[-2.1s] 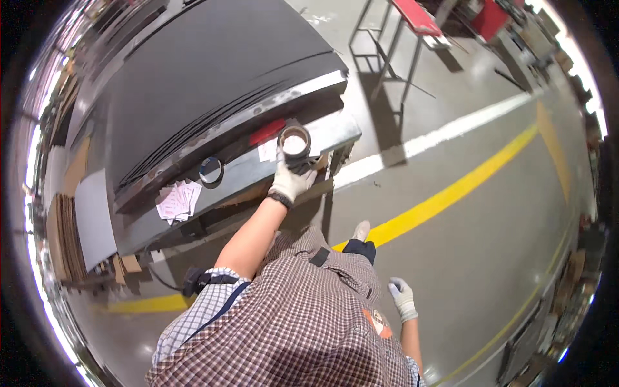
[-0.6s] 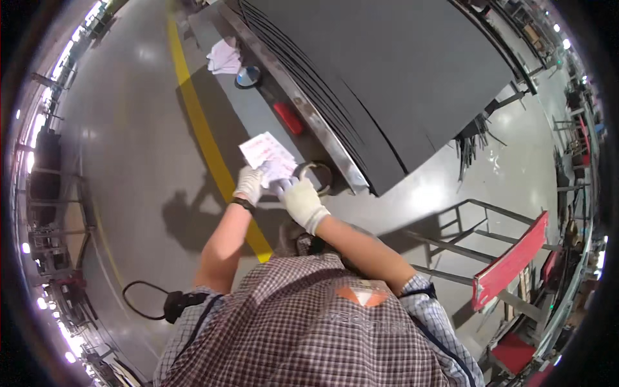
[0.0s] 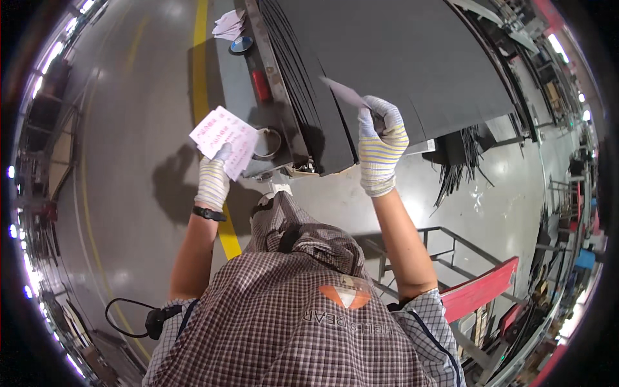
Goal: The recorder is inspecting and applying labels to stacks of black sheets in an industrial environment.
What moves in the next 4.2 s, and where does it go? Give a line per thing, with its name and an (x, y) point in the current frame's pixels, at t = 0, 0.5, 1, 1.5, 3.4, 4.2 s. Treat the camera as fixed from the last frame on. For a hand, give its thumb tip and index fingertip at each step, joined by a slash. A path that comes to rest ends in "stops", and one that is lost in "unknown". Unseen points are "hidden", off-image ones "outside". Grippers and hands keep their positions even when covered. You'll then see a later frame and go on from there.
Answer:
handful of white paper labels: (224, 138) (314, 150) (355, 111) (339, 97) (536, 106) (489, 75)
white label with red print: (344, 94) (310, 117) stops
white label with red print: hidden hidden (380, 146) (350, 94) stops
white label with red print: hidden hidden hidden hidden (453, 98) (439, 90)
left hand: (229, 144)/(227, 135) (317, 158)/(319, 148) (357, 134)/(361, 138) (346, 120)/(342, 116) (532, 151)/(530, 152) (484, 89)/(478, 86)
right hand: (358, 111)/(360, 105) (342, 149)/(348, 134) (389, 129)/(388, 126) (358, 95)/(364, 90) (458, 90)/(458, 92) (475, 79)/(467, 85)

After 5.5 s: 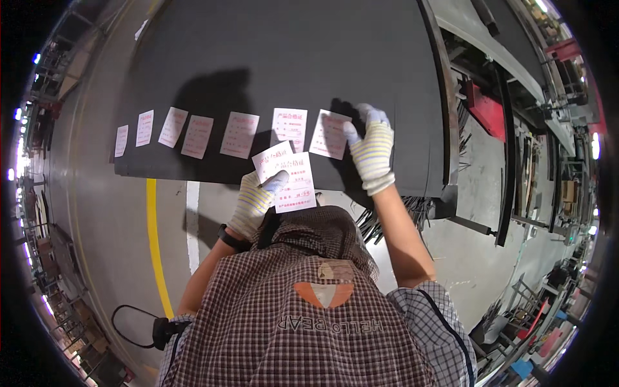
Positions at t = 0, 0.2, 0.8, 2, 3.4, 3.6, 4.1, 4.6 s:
red-topped metal stool: hidden hidden hidden (271, 355) (181, 288) (168, 276) (149, 273) (144, 273)
handful of white paper labels: (287, 177) (305, 176) hidden hidden hidden hidden hidden hidden
white label with red print: hidden hidden (375, 161) (405, 157) stops
left hand: (282, 171)/(286, 167) (301, 169)/(305, 165) (345, 187)/(344, 187) (175, 239)/(179, 240) (126, 209)/(134, 206) (119, 176)/(133, 179) (127, 175)/(140, 168) (121, 176)/(131, 172)
right hand: (347, 122)/(358, 111) (327, 162)/(338, 156) (381, 154)/(383, 153) (199, 309)/(201, 315) (199, 309)/(202, 308) (186, 298)/(191, 301) (175, 266)/(190, 266) (161, 256)/(178, 264)

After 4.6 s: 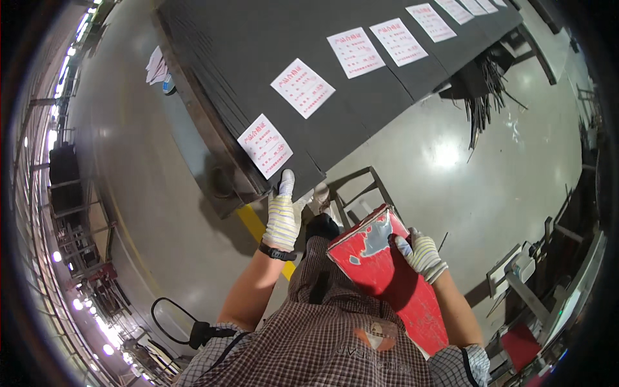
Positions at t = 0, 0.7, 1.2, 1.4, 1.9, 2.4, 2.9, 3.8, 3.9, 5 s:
red-topped metal stool: (392, 279) (377, 286) stops
bundle of black strips: (221, 82) (238, 110) (245, 107) (244, 103) (256, 117) (263, 118) (270, 119) (289, 130) (290, 128) (263, 110)
white label with red print: (265, 146) (295, 185) (304, 188) (304, 189) (306, 189) (307, 184) (313, 185) (333, 204) (334, 201) (312, 209)
left hand: (288, 173)/(293, 168) (290, 198)/(299, 185) (305, 208)/(297, 194) (309, 212)/(288, 201) (312, 216)/(292, 200) (316, 214)/(292, 200) (320, 213)/(294, 201) (330, 212)/(307, 203) (334, 210)/(310, 204) (187, 111)/(172, 102)
right hand: (395, 239)/(410, 236) (320, 186)/(334, 172) (333, 186)/(335, 186) (333, 188)/(331, 189) (342, 183)/(336, 193) (343, 193)/(343, 189) (348, 187)/(346, 196) (356, 209)/(363, 207) (357, 210)/(366, 207) (422, 167)/(421, 158)

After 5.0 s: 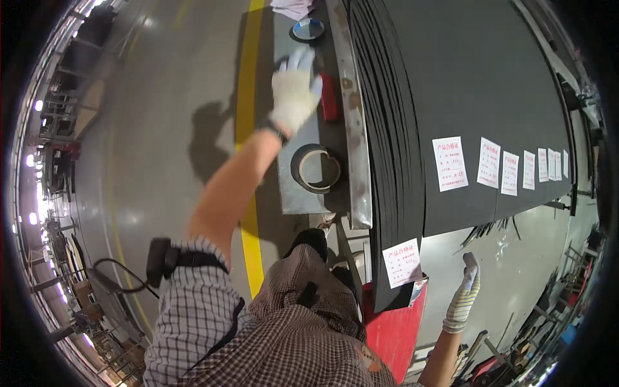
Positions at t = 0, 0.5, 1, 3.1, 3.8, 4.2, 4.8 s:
black tape roll with blue core: (308, 31) (308, 31) (273, 40) (439, 270) (431, 266) (329, 283) (444, 269)
bundle of black strips: (392, 140) (392, 140) (392, 140) (392, 140) (398, 203) (394, 195) (388, 183)
white label with red print: (402, 263) (402, 263) (402, 263) (402, 263) (400, 254) stops
left hand: (318, 77)/(312, 55) (289, 81)/(283, 74) (285, 55)/(276, 42) (361, 293)/(356, 292) (400, 259)/(404, 249) (339, 272)/(348, 272) (396, 278)/(387, 257)
right hand: (474, 267)/(469, 256) (467, 256)/(463, 241) (449, 276)/(446, 264) (427, 284)/(434, 285) (374, 286)/(404, 274) (377, 283)/(404, 271) (415, 281)/(417, 275)

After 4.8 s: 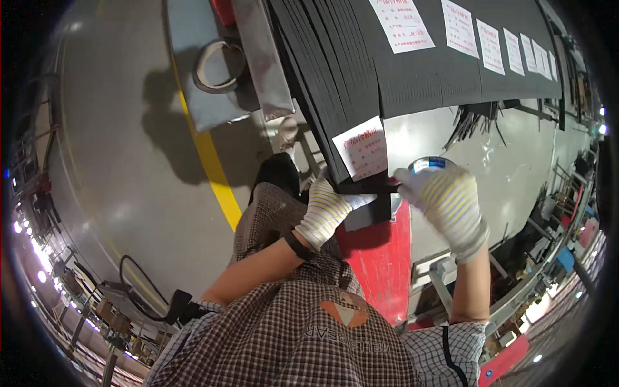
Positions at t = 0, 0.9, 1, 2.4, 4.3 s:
black tape roll with blue core: (431, 172) (441, 37) (441, 37) (441, 37) hidden
bundle of black strips: (337, 73) (340, 39) (340, 33) (344, 38) outside
white label with red print: (362, 150) (378, 149) (378, 147) (386, 217) hidden
left hand: (369, 189)/(354, 163) (352, 154)/(324, 131) (350, 155)/(323, 132) (364, 176)/(339, 157) unknown
right hand: (394, 191)/(394, 182) (415, 136)/(417, 125) (406, 136)/(406, 129) (390, 155)/(384, 155) outside

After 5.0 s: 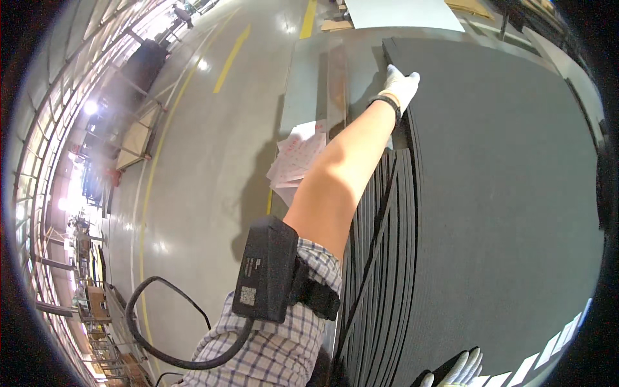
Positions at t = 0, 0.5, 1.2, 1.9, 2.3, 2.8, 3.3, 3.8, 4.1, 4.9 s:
bundle of black strips: (383, 271) (383, 271) (383, 271) (359, 386) outside outside outside outside outside outside
left hand: (414, 76)/(388, 68) (447, 147)/(425, 95) outside outside outside outside outside outside outside outside
right hand: (430, 373)/(471, 351) (430, 372)/(468, 348) outside outside outside outside outside outside outside outside

